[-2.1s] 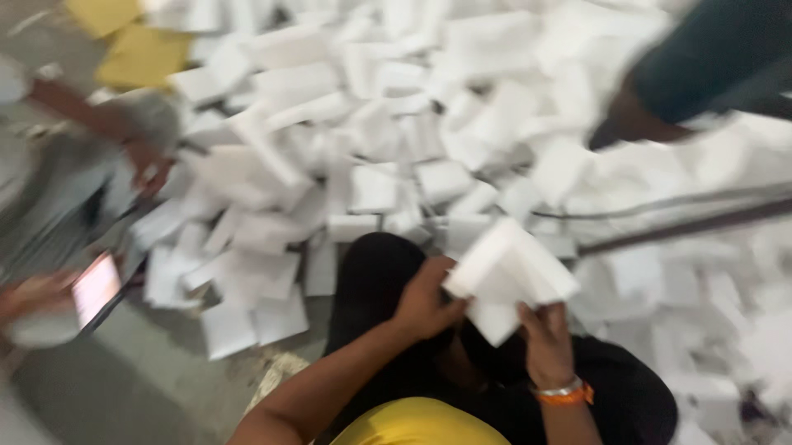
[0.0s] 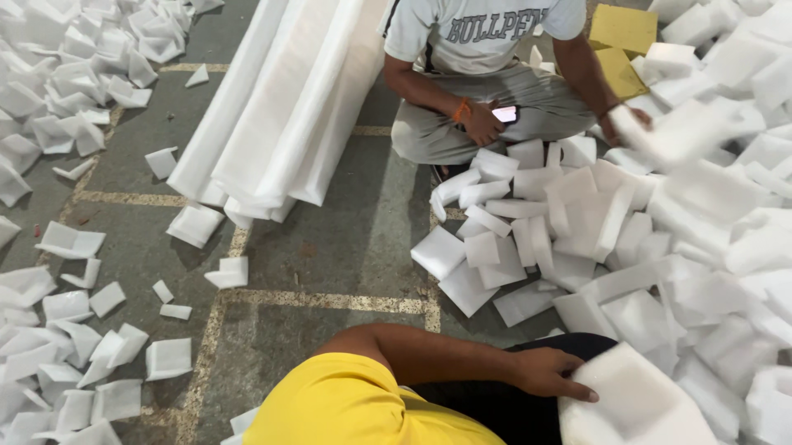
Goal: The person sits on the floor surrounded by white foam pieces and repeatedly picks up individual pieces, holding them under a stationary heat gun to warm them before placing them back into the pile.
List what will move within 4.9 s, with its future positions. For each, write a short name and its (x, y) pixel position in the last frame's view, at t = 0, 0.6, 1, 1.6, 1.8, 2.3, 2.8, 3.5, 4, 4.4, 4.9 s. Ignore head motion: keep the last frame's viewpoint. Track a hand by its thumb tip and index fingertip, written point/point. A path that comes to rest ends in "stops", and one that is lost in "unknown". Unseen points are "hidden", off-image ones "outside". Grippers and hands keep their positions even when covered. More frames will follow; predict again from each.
white foam corner cap: (637, 402) (577, 349) (448, 318) hidden hidden hidden hidden hidden hidden hidden hidden
white foam square: (668, 342) (668, 342) (668, 342) (668, 342) (668, 342) (668, 342) (712, 432) outside outside outside outside
left hand: (593, 398)/(583, 377) (543, 332)/(538, 322) (419, 300)/(414, 300) (500, 309)/(496, 292) (565, 331)/(565, 307) (585, 337)/(590, 328) (702, 419)/(709, 382) outside outside outside outside

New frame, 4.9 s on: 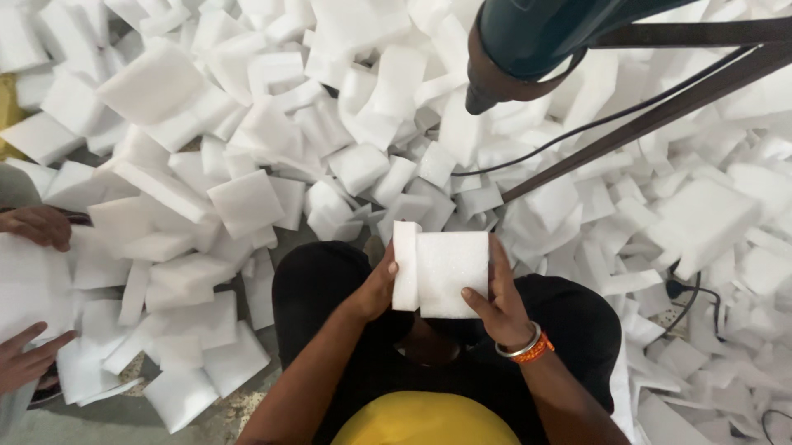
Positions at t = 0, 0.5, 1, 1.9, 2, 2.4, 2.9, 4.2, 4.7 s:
white foam square: (405, 265) (419, 262) (426, 218) (434, 217) (433, 235) (433, 251) (436, 221) (428, 238) (428, 237)
folded white foam piece: (453, 273) (465, 271) (474, 221) (476, 219) (473, 237) (480, 252) (484, 226) (471, 241) (472, 229)
left hand: (397, 262)/(408, 230) (436, 274)/(410, 215) (427, 198)/(431, 173) (425, 191)/(424, 165) (425, 212)/(424, 187) (439, 306)/(421, 218) (443, 217)/(430, 176) (442, 289)/(416, 202) (441, 224)/(420, 189)
right hand: (467, 294)/(493, 241) (475, 283)/(501, 236) (487, 212)/(506, 182) (479, 209)/(508, 177) (474, 231)/(501, 197) (493, 233)/(496, 211) (507, 208)/(510, 184) (488, 209)/(479, 202) (468, 253)/(497, 200)

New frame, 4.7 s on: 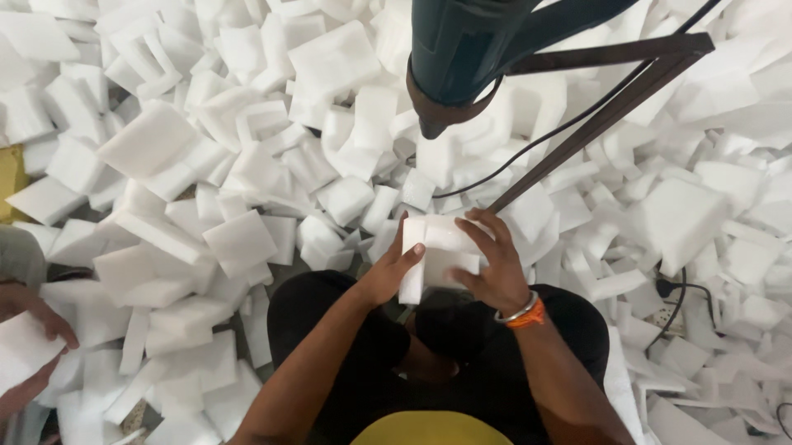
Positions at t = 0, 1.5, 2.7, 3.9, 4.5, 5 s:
white foam square: (412, 260) (404, 257) (396, 143) (212, 348) hidden hidden
folded white foam piece: (450, 247) (444, 263) (463, 162) (252, 311) hidden hidden
left hand: (421, 245)/(401, 216) (387, 264)/(391, 232) (377, 161)/(382, 150) (203, 359)/(163, 361) outside (222, 388)/(181, 397)
right hand: (449, 270)/(469, 218) (440, 231)/(462, 203) (479, 153)/(483, 142) (395, 272)/(390, 265) (379, 266)/(384, 257) (427, 263)/(426, 253)

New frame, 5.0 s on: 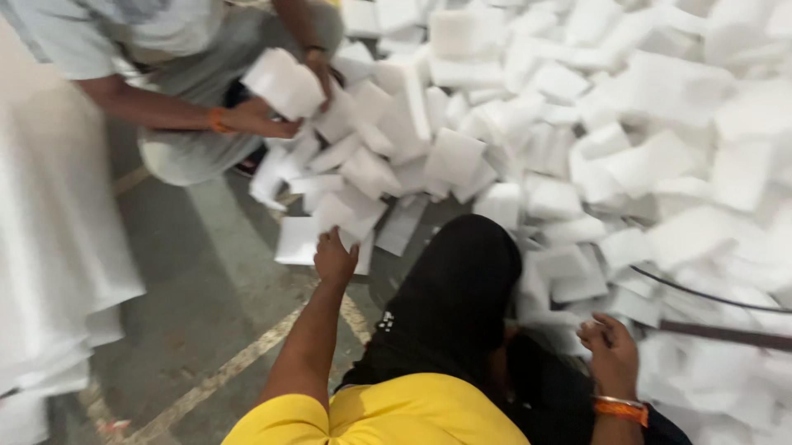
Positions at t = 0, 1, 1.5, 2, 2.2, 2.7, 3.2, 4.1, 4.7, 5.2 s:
slit folding white foam piece: hidden (422, 104) (422, 104) (473, 104) (572, 222) (586, 334) (563, 313) (597, 313) (623, 325) (621, 327)
white foam square: (454, 157) (454, 157) (454, 157) (454, 157) (454, 157) (454, 157) (454, 157) (454, 157) (501, 191) (507, 201)
left hand: (357, 243)/(334, 223) (394, 229)/(391, 217) (422, 171)/(413, 143) (460, 173)/(452, 160) (528, 276)/(527, 250) (572, 274)/(563, 257) (564, 292)/(561, 292) (578, 294)/(559, 305) (505, 195)/(498, 159) (502, 219)/(499, 188)
right hand: (589, 324)/(593, 315) (560, 321)/(573, 308) (554, 317)/(564, 303) (566, 319)/(580, 306) (554, 316)/(619, 297) (613, 369)/(618, 344) (586, 355)/(621, 331) (588, 339)/(633, 322) (608, 343)/(630, 340) (608, 342)/(628, 340)

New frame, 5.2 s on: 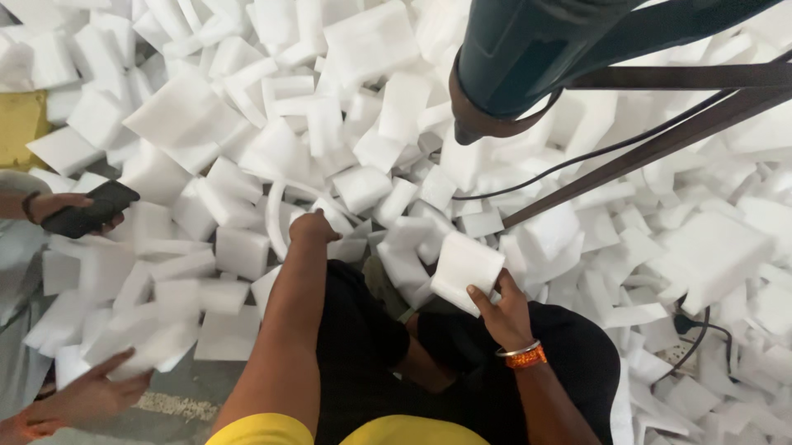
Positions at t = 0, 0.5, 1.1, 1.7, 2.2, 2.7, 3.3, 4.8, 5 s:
slit folding white foam piece: (467, 272) (470, 272) (475, 294) (479, 293) (485, 291) (491, 200) (489, 194) (483, 289) (482, 285)
white foam square: (330, 218) (363, 237) (428, 275) (429, 286) (435, 276) (440, 201) (437, 192) (429, 284) (430, 280)
left hand: (339, 236)/(317, 210) (313, 235)/(305, 227) (422, 292)/(423, 248) (447, 293)/(418, 232) (449, 282)/(422, 230) (428, 166)/(457, 169) (422, 163)/(423, 136) (435, 272)/(422, 228) (439, 265)/(422, 223)
right hand: (471, 287)/(484, 268) (473, 288)/(487, 268) (487, 305)/(512, 267) (496, 302)/(520, 262) (496, 299)/(527, 260) (513, 191)/(513, 162) (500, 182)/(536, 148) (487, 286)/(505, 242) (487, 281)/(509, 237)

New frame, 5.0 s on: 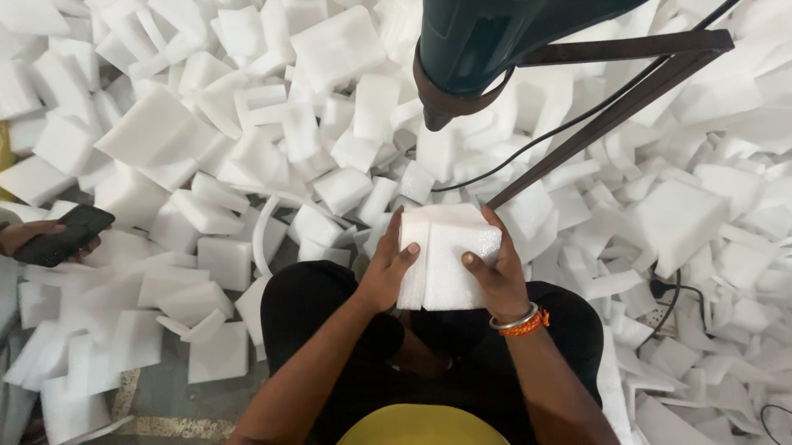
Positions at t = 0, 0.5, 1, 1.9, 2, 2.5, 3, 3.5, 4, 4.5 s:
slit folding white foam piece: (460, 260) (451, 193) (452, 167) (461, 237) (463, 224) (453, 170) (447, 176) (443, 250) (455, 202) (463, 140)
white foam square: (412, 261) (406, 195) (411, 167) (414, 241) (415, 230) (406, 166) (404, 185) (397, 241) (402, 197) (394, 118)
left hand: (419, 245)/(399, 210) (399, 169)/(390, 151) (394, 131)/(385, 108) (429, 297)/(404, 201) (430, 279)/(405, 192) (404, 135)/(418, 147) (408, 159)/(403, 135) (378, 220)/(390, 208) (391, 188)/(382, 175) (370, 111)/(373, 103)
right hand: (464, 254)/(482, 213) (471, 174)/(481, 158) (474, 138)/(490, 122) (475, 207)/(482, 201) (484, 200)/(479, 196) (471, 153)/(478, 127) (457, 176)/(459, 152) (446, 226)/(459, 199) (464, 203)/(484, 176) (468, 131)/(477, 128)

